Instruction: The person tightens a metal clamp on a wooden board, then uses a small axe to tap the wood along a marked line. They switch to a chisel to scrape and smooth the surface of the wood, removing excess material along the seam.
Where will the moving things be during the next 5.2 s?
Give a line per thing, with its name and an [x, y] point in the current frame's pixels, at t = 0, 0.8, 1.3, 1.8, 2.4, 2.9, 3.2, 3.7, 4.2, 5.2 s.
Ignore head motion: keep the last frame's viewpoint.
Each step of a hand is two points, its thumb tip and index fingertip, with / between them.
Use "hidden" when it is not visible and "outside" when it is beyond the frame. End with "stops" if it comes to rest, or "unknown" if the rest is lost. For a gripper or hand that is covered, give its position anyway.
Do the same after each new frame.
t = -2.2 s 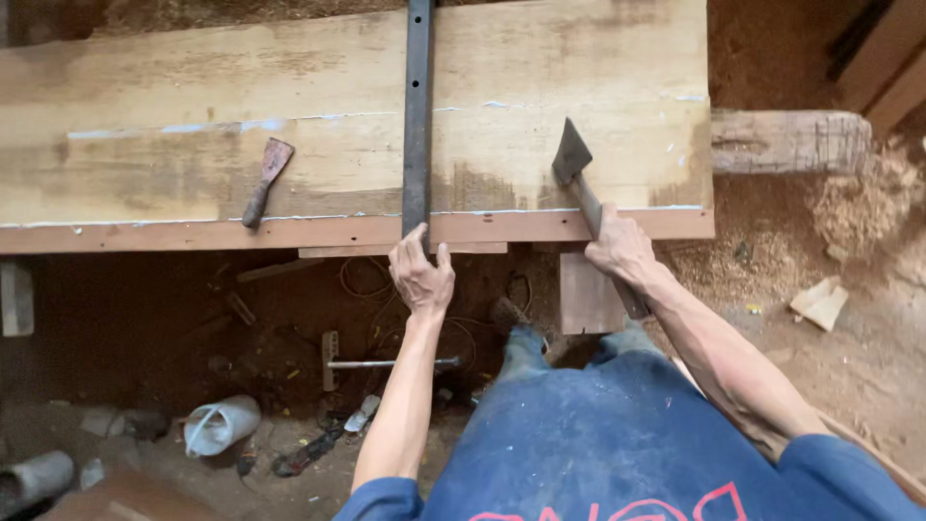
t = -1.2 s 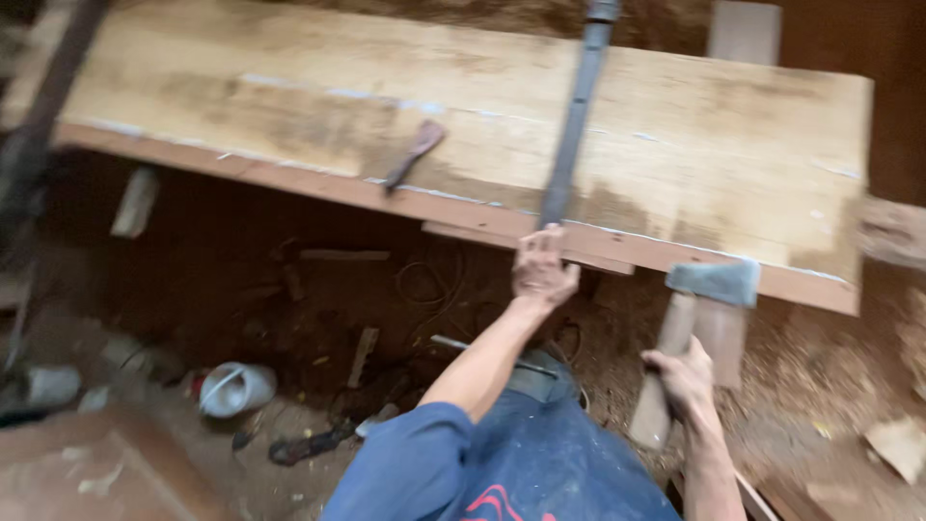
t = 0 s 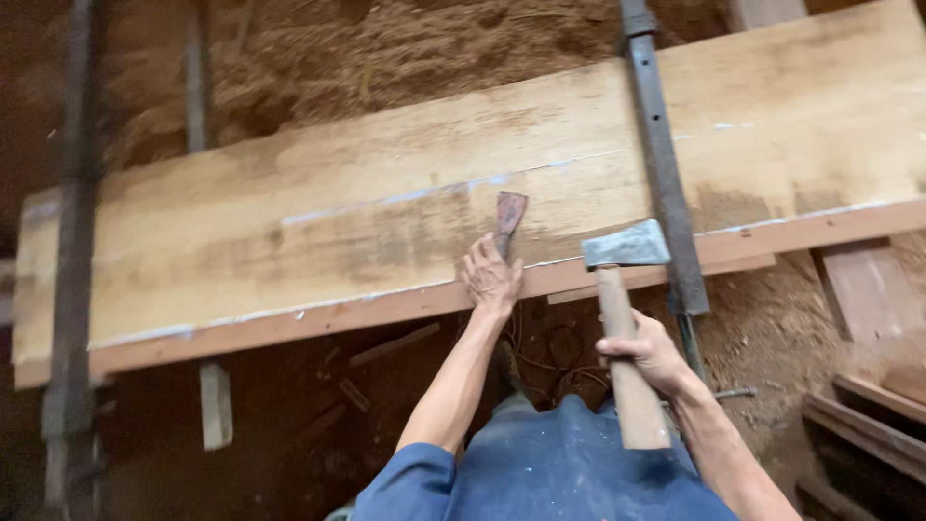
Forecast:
small axe with wooden handle: [618, 311] [694, 308] [611, 273] [439, 131] [355, 3] stops
metal scraper (wide chisel) with dark handle: [506, 227] [544, 231] [510, 257] [432, 246] [497, 202] [548, 235] [548, 241] [595, 255] [606, 264] [614, 230]
left hand: [519, 262]/[487, 236] [523, 250]/[537, 248] [497, 279]/[515, 276] [423, 270]/[440, 261] [499, 249]/[503, 240] [444, 181]/[437, 188] stops
right hand: [603, 345]/[604, 324] [675, 324]/[669, 304] [600, 279]/[595, 279] [423, 112]/[421, 133] [488, 220]/[507, 206] [551, 255]/[555, 236] [552, 264]/[553, 253] [604, 259]/[607, 263] [610, 276]/[617, 266] [615, 231]/[609, 245]

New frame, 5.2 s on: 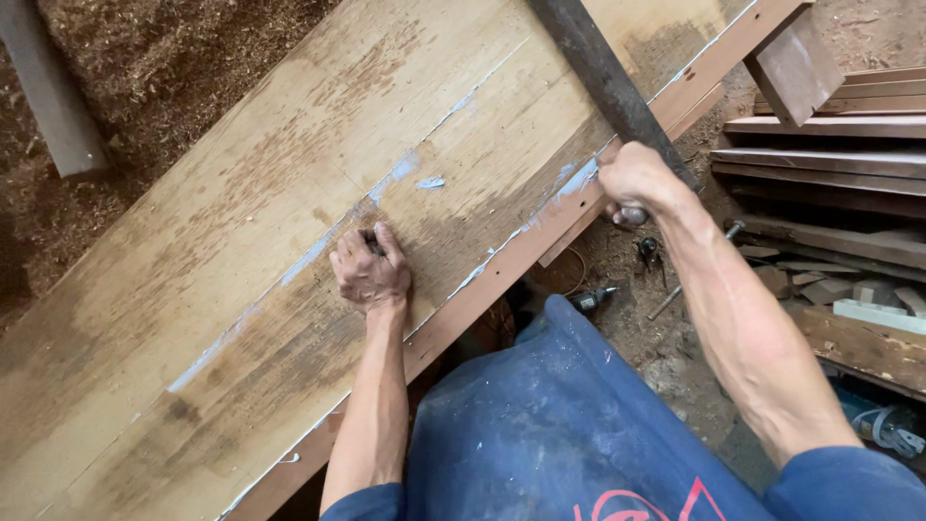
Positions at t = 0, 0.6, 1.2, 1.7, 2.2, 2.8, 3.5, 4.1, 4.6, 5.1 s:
metal scraper (wide chisel) with dark handle: [616, 185] [587, 212] [552, 236] [481, 295] [435, 271] [632, 219] [587, 234] [647, 201] [775, 11] [789, 1]
left hand: [380, 226]/[370, 241] [383, 227]/[374, 243] [385, 251]/[375, 259] [376, 251]/[368, 259] [380, 251]/[376, 259] [381, 240]/[373, 248] [392, 223]/[381, 232] [415, 203]/[405, 213] [535, 78]/[522, 92] [537, 73]/[524, 86]
right hand: [610, 181]/[602, 193] [584, 198]/[579, 212] [543, 235]/[529, 224] [469, 274]/[462, 261] [422, 250]/[429, 249] [631, 228]/[618, 201] [582, 212]/[576, 205] [644, 189]/[634, 175] [769, 31]/[769, 8] outside

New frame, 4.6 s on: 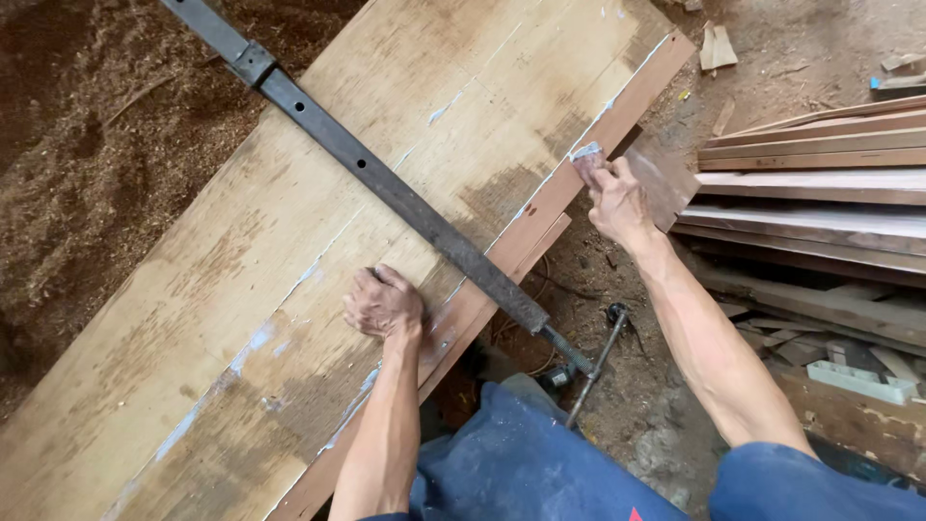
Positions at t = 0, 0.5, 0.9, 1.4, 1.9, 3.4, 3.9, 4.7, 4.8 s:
metal scraper (wide chisel) with dark handle: [596, 175] [602, 169] [597, 117] [499, 279] [334, 507] outside outside outside outside
left hand: [382, 268]/[375, 278] [387, 259]/[379, 269] [384, 262]/[378, 272] [358, 326]/[359, 331] outside outside outside outside outside
right hand: [596, 192]/[590, 173] [600, 152]/[591, 154] [587, 102]/[588, 122] [473, 278]/[471, 276] [351, 510]/[320, 498] outside outside outside outside

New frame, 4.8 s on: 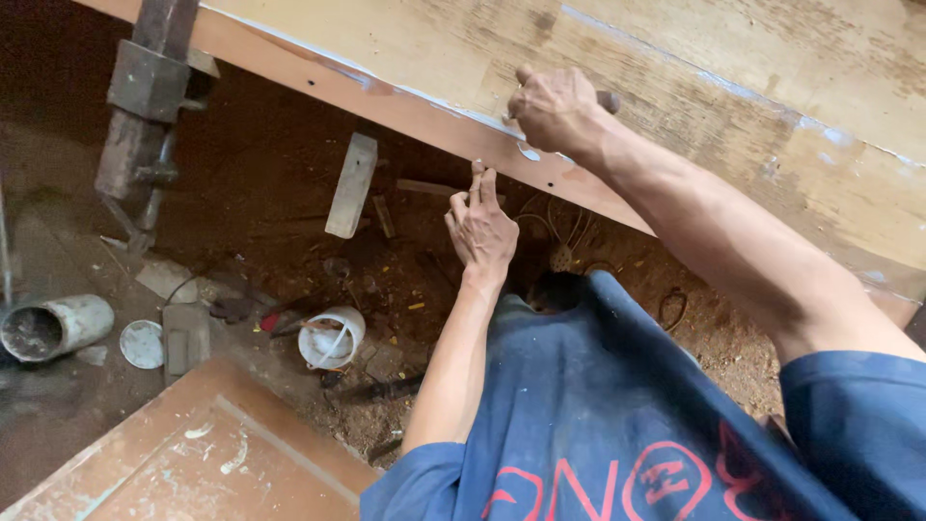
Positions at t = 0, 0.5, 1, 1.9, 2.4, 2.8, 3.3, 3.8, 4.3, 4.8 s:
metal scraper (wide chisel) with dark handle: [561, 109] [739, 201] [788, 261] [779, 286] [603, 219] [495, 185] [449, 174] [353, 64] [382, 54] [583, 131]
left hand: [493, 211]/[489, 171] [500, 209]/[493, 168] [510, 214]/[498, 171] [556, 152]/[562, 136] [472, 139]/[474, 122] [328, 98]/[312, 84] [266, 81]/[259, 77] [262, 82]/[262, 77] [255, 80]/[255, 73] [251, 79]/[249, 74]
right hand: [542, 122]/[527, 120] [706, 206]/[705, 207] [781, 272]/[766, 248] [784, 278]/[764, 287] [600, 191]/[598, 208] [499, 148]/[505, 164] [442, 135]/[448, 144] [358, 83]/[337, 69] [367, 67]/[361, 76] [553, 142]/[538, 140]

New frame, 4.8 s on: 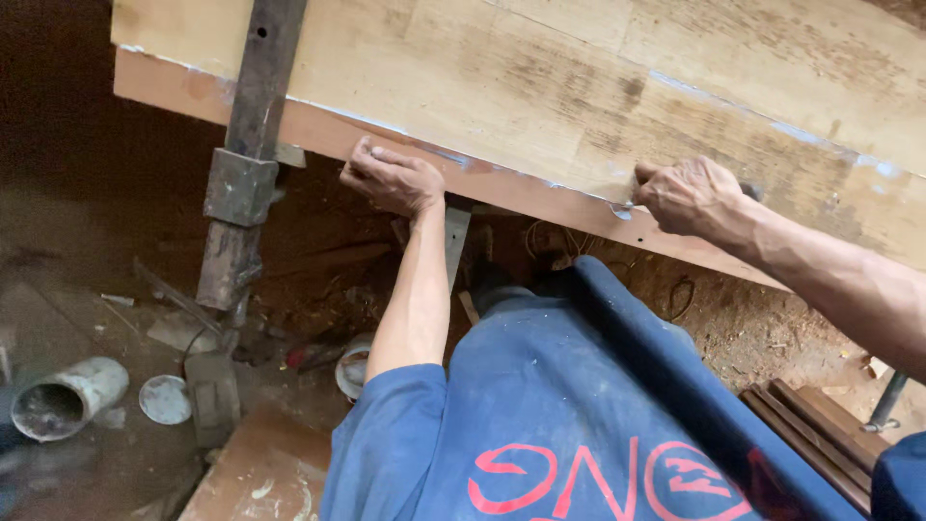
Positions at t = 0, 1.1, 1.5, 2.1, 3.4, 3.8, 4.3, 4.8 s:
metal scraper (wide chisel) with dark handle: [687, 191] [657, 249] [665, 246] [660, 259] [678, 153] [667, 150] [664, 115] [581, 104]
left hand: [372, 147]/[366, 140] [372, 142]/[365, 136] [398, 142]/[390, 134] [593, 159]/[592, 151] [604, 67]/[584, 76] [598, 66]/[581, 70] [595, 74]/[579, 79] [469, 48]/[459, 58]
right hand: [659, 200]/[638, 195] [643, 271]/[655, 243] [656, 271]/[661, 236] [662, 263]/[659, 252] [684, 121]/[684, 127] [671, 104]/[668, 123] [650, 79]/[650, 105] [578, 54]/[579, 66]

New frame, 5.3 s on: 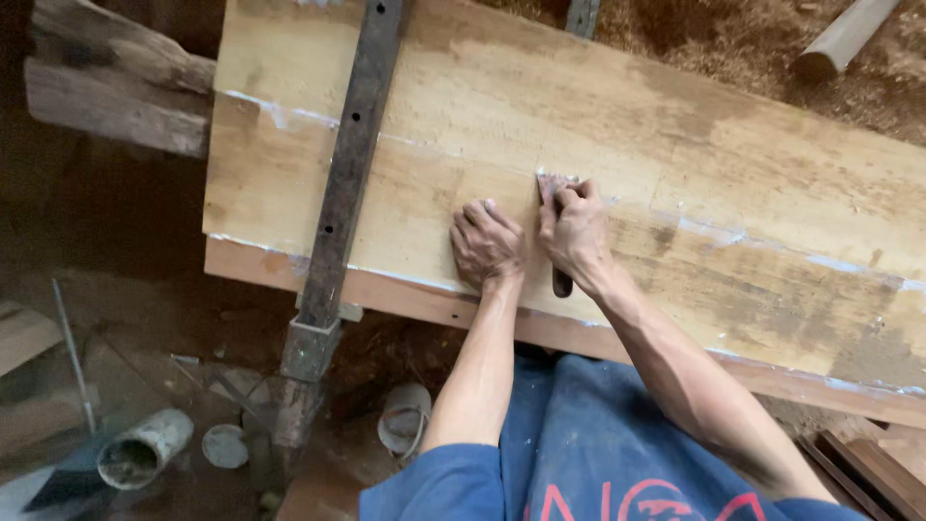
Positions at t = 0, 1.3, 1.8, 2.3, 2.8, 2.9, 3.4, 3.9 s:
metal scraper (wide chisel) with dark handle: [558, 229] [763, 273] [822, 346] [823, 394] [783, 389] [773, 382] [804, 423] [820, 410]
left hand: [491, 200]/[483, 212] [489, 181]/[474, 190] [520, 179]/[502, 180] [800, 271]/[789, 265] [813, 269]/[800, 263] [810, 268]/[797, 264] [809, 268]/[796, 260] [804, 266]/[793, 257]
right hand: [548, 200]/[552, 203] [762, 254]/[762, 243] [822, 349]/[826, 331] [807, 395]/[834, 391] [795, 395]/[779, 392] [778, 380]/[760, 380] [796, 433]/[815, 419] [828, 414]/[824, 386]

